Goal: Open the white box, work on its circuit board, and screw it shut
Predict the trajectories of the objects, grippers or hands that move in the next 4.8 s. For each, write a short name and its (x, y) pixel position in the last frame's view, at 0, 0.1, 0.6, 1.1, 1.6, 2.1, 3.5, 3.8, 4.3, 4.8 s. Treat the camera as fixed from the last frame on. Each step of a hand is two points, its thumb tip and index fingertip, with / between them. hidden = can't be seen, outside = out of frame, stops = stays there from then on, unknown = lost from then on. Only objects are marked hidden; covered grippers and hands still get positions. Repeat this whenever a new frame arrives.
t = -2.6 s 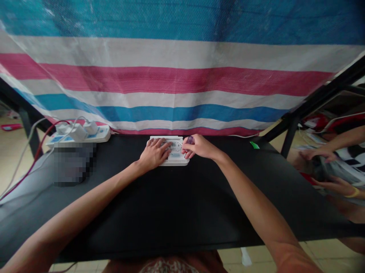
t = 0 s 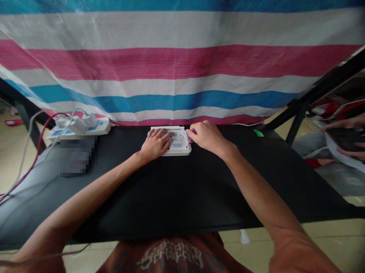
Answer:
right hand: (187, 130)/(191, 137) (187, 130)/(191, 136) (190, 133)/(186, 133) (191, 134)/(187, 133) (188, 132)/(187, 131) (190, 132)/(186, 130) (191, 132)/(192, 138) (191, 133)/(189, 135) (188, 130)/(193, 136) (190, 130)/(189, 134)

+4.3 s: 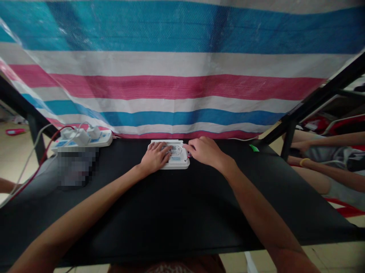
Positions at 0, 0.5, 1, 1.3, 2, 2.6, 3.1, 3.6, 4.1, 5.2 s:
left hand: (170, 155)/(172, 147) (170, 155)/(172, 147) (170, 154)/(172, 148) (171, 154)/(172, 147) (170, 155)/(172, 147) (171, 154)/(172, 147) (170, 155)/(172, 147) (170, 154)/(172, 147) (170, 154)/(172, 147) (139, 155)/(137, 159)
right hand: (186, 145)/(191, 151) (188, 145)/(187, 149) (187, 142)/(188, 148) (188, 144)/(185, 146) (186, 146)/(184, 147) (188, 149)/(185, 149) (184, 148)/(188, 155) (185, 153)/(188, 160) (186, 150)/(189, 158) (184, 147)/(184, 155)

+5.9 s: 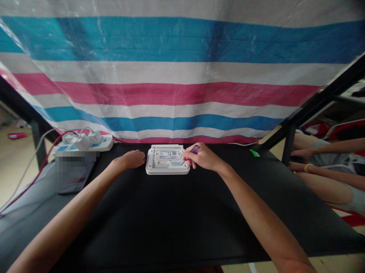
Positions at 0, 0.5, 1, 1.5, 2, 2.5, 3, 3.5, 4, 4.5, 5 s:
purple-handled screwdriver: (192, 152) (179, 149) (156, 152) (155, 154) (148, 158) (149, 157) (148, 155) (147, 155) (149, 157) (149, 156) (147, 154)
right hand: (183, 155)/(184, 162) (168, 153)/(172, 154) (144, 156)/(152, 161) (164, 160)/(162, 157) (176, 161)/(172, 156) stops

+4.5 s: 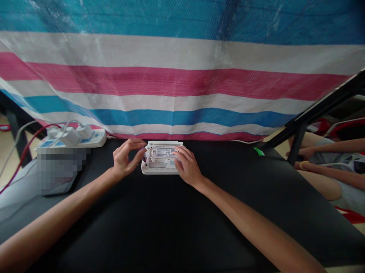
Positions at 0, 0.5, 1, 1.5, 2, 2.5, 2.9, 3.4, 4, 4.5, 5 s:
left hand: (144, 150)/(145, 146) (147, 152)/(146, 153) (149, 147)/(146, 148) (145, 155)/(152, 143) (147, 154)/(150, 143) (149, 155)/(150, 145) (148, 155)/(149, 144) (147, 155)/(150, 145) (150, 157)/(149, 144) (145, 154)/(148, 143) (149, 156)/(148, 145)

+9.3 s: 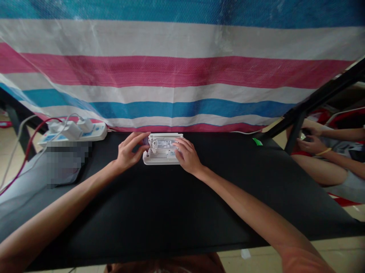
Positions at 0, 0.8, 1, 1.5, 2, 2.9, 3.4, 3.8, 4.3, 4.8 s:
purple-handled screwdriver: (145, 144) (145, 144) (145, 143) (142, 140) (146, 144) (139, 135) (141, 120) (145, 125) (149, 130) (149, 131)
left hand: (149, 145)/(151, 133) (150, 144)/(152, 134) (149, 143)/(150, 133) (146, 140)/(143, 128) (148, 142)/(141, 129) (140, 130)/(134, 119) (144, 117)/(139, 105) (148, 125)/(148, 115) (148, 129)/(152, 120) (152, 129)/(151, 121)
right hand: (175, 149)/(171, 144) (175, 150)/(171, 144) (175, 150)/(172, 144) (176, 150)/(171, 145) (158, 168)/(160, 175) (196, 148)/(192, 152) (184, 141)/(181, 143) (178, 152)/(172, 151) stops

